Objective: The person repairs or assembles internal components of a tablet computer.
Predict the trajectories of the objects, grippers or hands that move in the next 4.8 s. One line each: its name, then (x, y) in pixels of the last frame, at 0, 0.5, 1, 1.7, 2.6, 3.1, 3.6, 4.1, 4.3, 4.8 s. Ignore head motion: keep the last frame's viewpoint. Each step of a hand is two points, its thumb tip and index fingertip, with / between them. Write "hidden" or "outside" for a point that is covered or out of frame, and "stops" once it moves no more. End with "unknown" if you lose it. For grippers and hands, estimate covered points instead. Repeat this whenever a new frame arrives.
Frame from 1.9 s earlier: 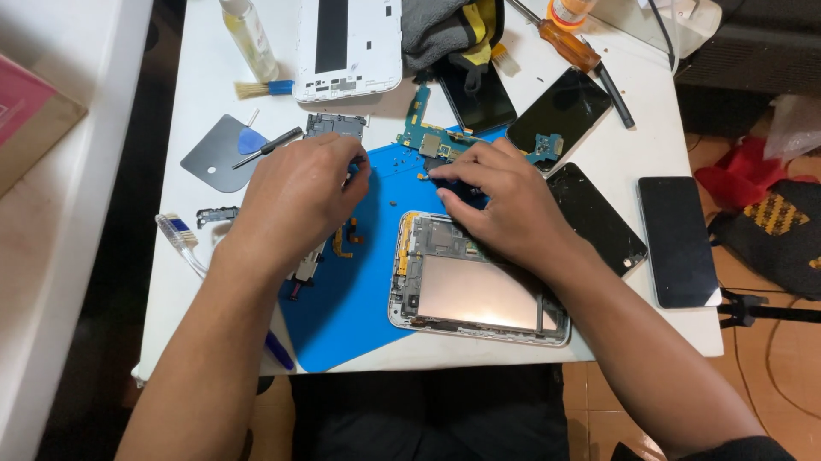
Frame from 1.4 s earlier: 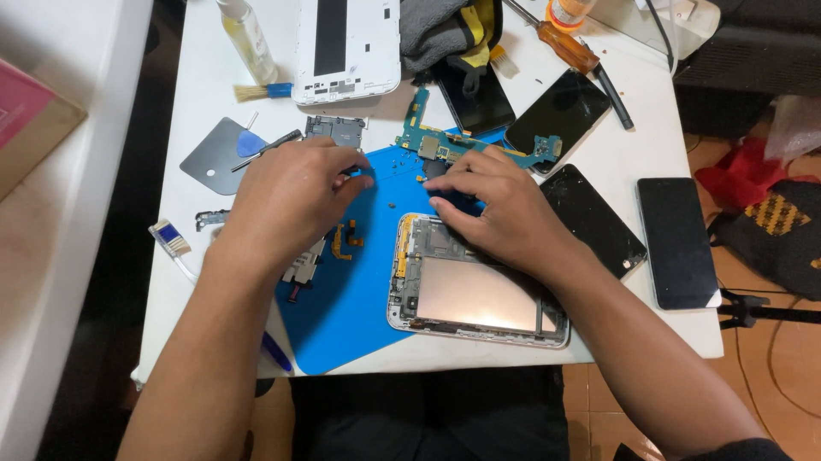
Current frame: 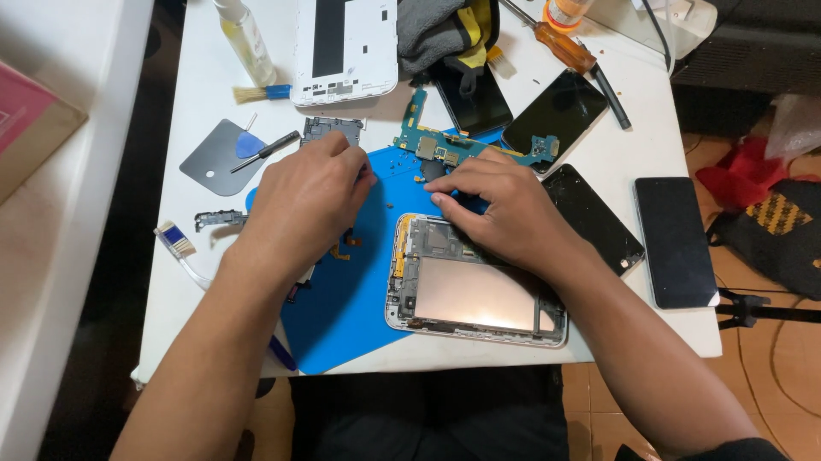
thin black precision screwdriver: hidden (377, 187) (394, 200) (391, 207) (352, 191) (354, 191) (368, 218) (377, 250) (380, 262) (388, 292)
left hand: (371, 179)/(359, 174) (404, 201)/(393, 189) (425, 211)/(413, 206) (419, 224)/(417, 209) (382, 197)/(374, 181) (368, 200)/(371, 184) (372, 226)/(380, 209) (377, 282)/(384, 263) (382, 285)/(381, 270) (387, 296)/(378, 272)
right hand: (438, 203)/(434, 190) (426, 231)/(425, 211) (433, 225)/(438, 207) (433, 221)/(439, 206) (440, 249)/(437, 225) (434, 281)/(408, 268) (433, 282)/(406, 276) (429, 275)/(411, 266) (430, 274)/(410, 263) (427, 269)/(413, 240)

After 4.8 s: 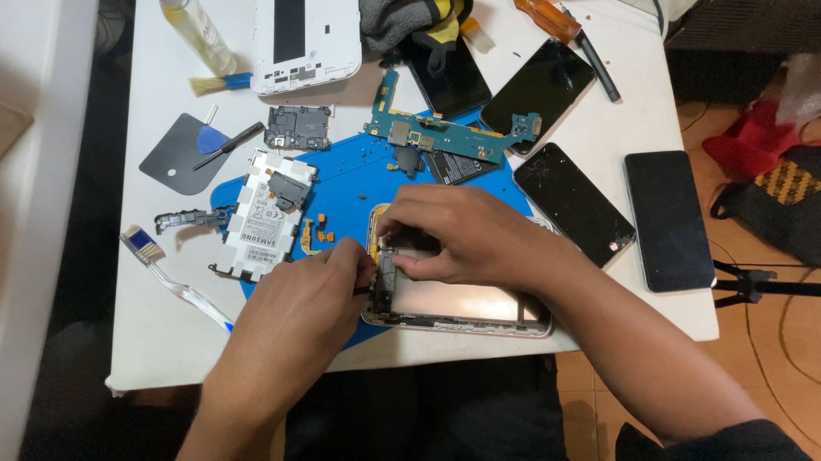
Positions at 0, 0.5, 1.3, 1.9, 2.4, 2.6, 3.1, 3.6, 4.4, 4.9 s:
thin black precision screwdriver: (363, 289) (366, 278) (346, 277) (323, 291) hidden hidden hidden hidden (354, 273) (356, 270)
left hand: (362, 293)/(351, 269) (369, 282)/(351, 271) (361, 290)/(345, 279) (341, 281)/(322, 274) (354, 290)/(347, 277) (353, 292)/(346, 279) (342, 291)/(351, 264) (344, 295)/(352, 263) (353, 281)/(342, 270) (356, 273)/(353, 271)
right hand: (402, 264)/(386, 234) (401, 264)/(382, 226) (402, 270)/(389, 243) (400, 310)/(363, 264) (396, 300)/(371, 277) (396, 300)/(373, 277) (403, 299)/(387, 274) (402, 298)/(389, 273) (400, 298)/(379, 273) (401, 300)/(378, 273)

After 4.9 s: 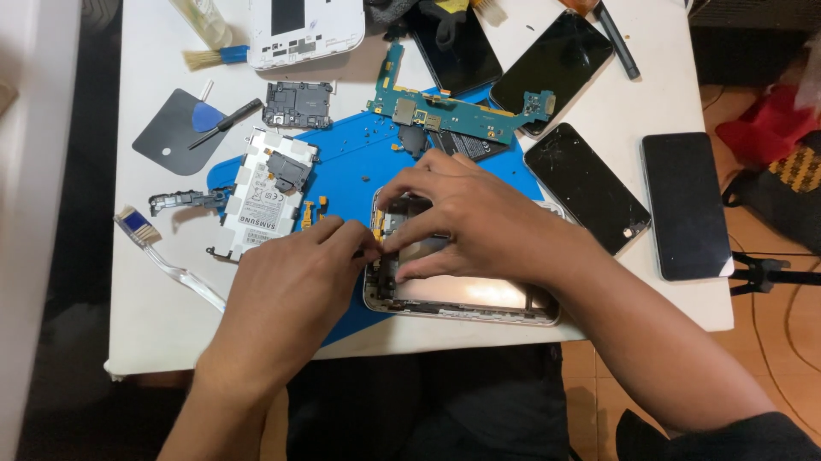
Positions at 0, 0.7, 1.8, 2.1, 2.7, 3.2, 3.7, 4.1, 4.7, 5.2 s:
opened white tablet frame with screen: (462, 255) (462, 255) (461, 260) (459, 256) (458, 254) (450, 259) (451, 268) (453, 266) (502, 155) (488, 184)
thin black precision screwdriver: (359, 254) (341, 255) (319, 264) (311, 266) (311, 269) (309, 308) (286, 329) (280, 327) hidden hidden
left hand: (360, 257)/(356, 254) (357, 254)/(353, 250) (345, 243)/(348, 222) (343, 245)/(337, 224) (348, 251)/(337, 235) (341, 293)/(329, 280) (317, 306)/(309, 287) (312, 310)/(301, 288) (300, 307)/(292, 286) (307, 306)/(289, 295)
right hand: (406, 286)/(383, 257) (406, 289)/(383, 258) (374, 265)/(374, 218) (374, 263)/(374, 218) (376, 264)/(374, 220) (385, 350)/(377, 261) (409, 343)/(396, 302) (420, 342)/(375, 308) (472, 98)/(440, 61) (439, 134)/(415, 120)

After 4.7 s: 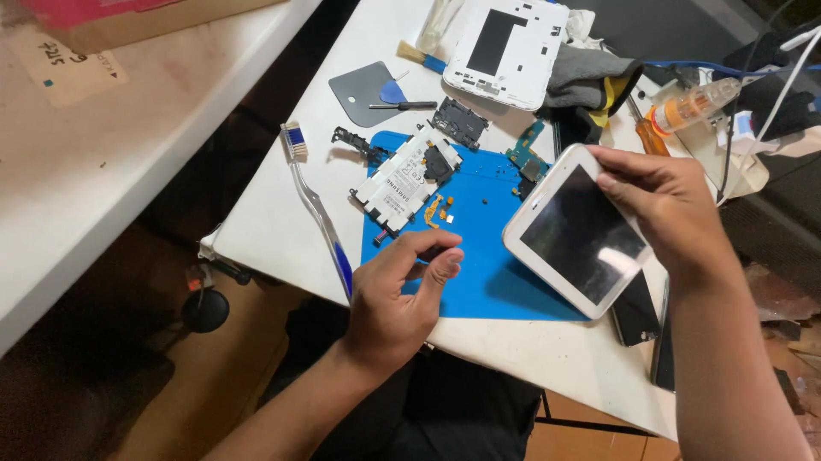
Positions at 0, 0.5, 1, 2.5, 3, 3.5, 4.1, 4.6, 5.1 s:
opened white tablet frame with screen: (584, 232) (559, 248) (558, 267) (520, 334) (527, 327) (526, 322) stops
thin black precision screwdriver: hidden hidden hidden hidden hidden hidden hidden (420, 326) (439, 323)
left hand: (459, 256)/(455, 238) (470, 257)/(467, 241) (501, 254)/(500, 237) (445, 320)/(448, 283) (452, 317)/(454, 284) (451, 327)/(453, 281) (451, 327)/(452, 278) (450, 325)/(453, 279) (462, 318)/(466, 291)
right hand: (601, 183)/(592, 149) (556, 195)/(541, 177) (546, 221)/(505, 197) (477, 408)/(467, 381) (475, 363)/(489, 329) (462, 315)/(480, 255) (461, 308)/(478, 257) (458, 313)/(479, 263) (458, 320)/(481, 245)

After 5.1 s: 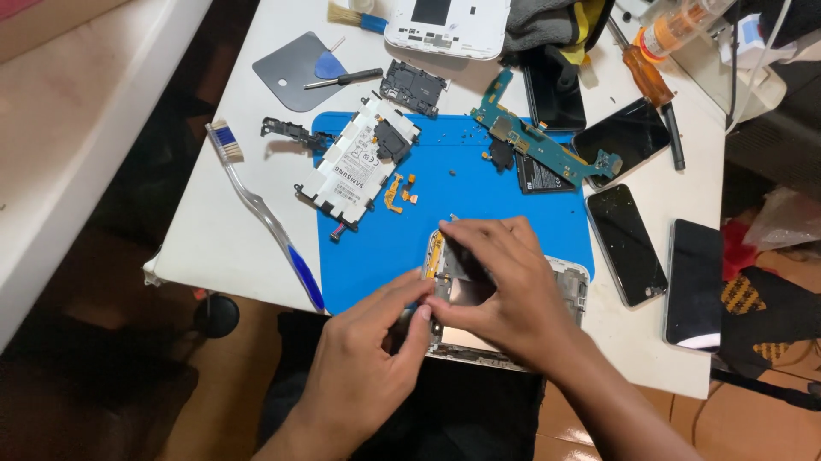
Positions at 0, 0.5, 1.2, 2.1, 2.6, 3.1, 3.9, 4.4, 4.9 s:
opened white tablet frame with screen: (503, 300) (525, 276) (521, 283) (521, 285) (524, 283) (525, 281) (529, 279) (530, 284) (523, 282)
thin black precision screwdriver: (403, 320) (414, 284) (430, 233) (445, 258) hidden hidden (451, 252) (452, 250) (420, 223)
left hand: (427, 312)/(429, 281) (441, 271)/(453, 259) (439, 262)/(439, 230) (444, 266)/(430, 269) (438, 264)/(431, 265) (450, 253)/(434, 260) (456, 262)/(455, 248) (446, 260)/(436, 255) (434, 233)/(422, 232)
right hand: (430, 308)/(442, 224) (461, 265)/(486, 195) (453, 270)/(466, 210) (454, 271)/(461, 219) (454, 266)/(466, 213) (455, 265)/(467, 214) (477, 255)/(474, 219) (478, 248)/(478, 216) (452, 269)/(460, 223)

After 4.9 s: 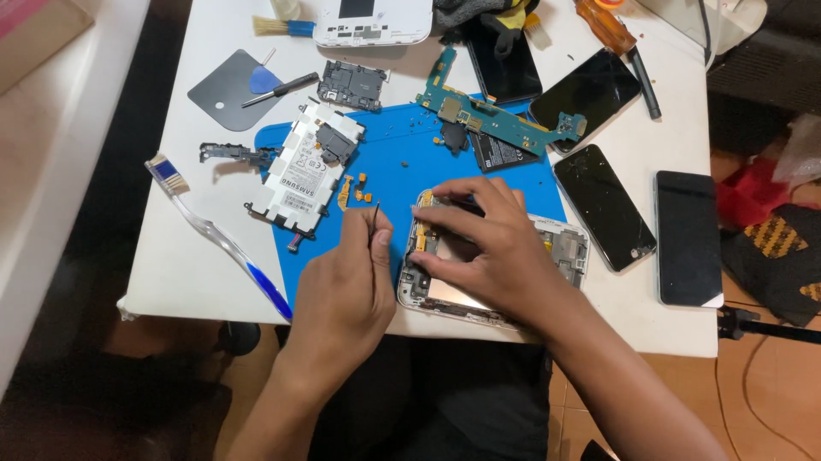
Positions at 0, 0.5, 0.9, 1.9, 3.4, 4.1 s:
thin black precision screwdriver: (373, 224) (371, 227) (369, 229) (372, 228) (398, 247) (386, 260)
left hand: (388, 232)/(378, 232) (382, 234)/(376, 234) (383, 234)/(377, 234) (385, 230)/(380, 227) (408, 260)/(407, 240) (408, 256)/(402, 236)
right hand: (417, 265)/(417, 216) (414, 250)/(417, 210) (418, 247)/(428, 204) (430, 294)/(416, 250) (426, 262)/(426, 258) (420, 267)/(426, 248)

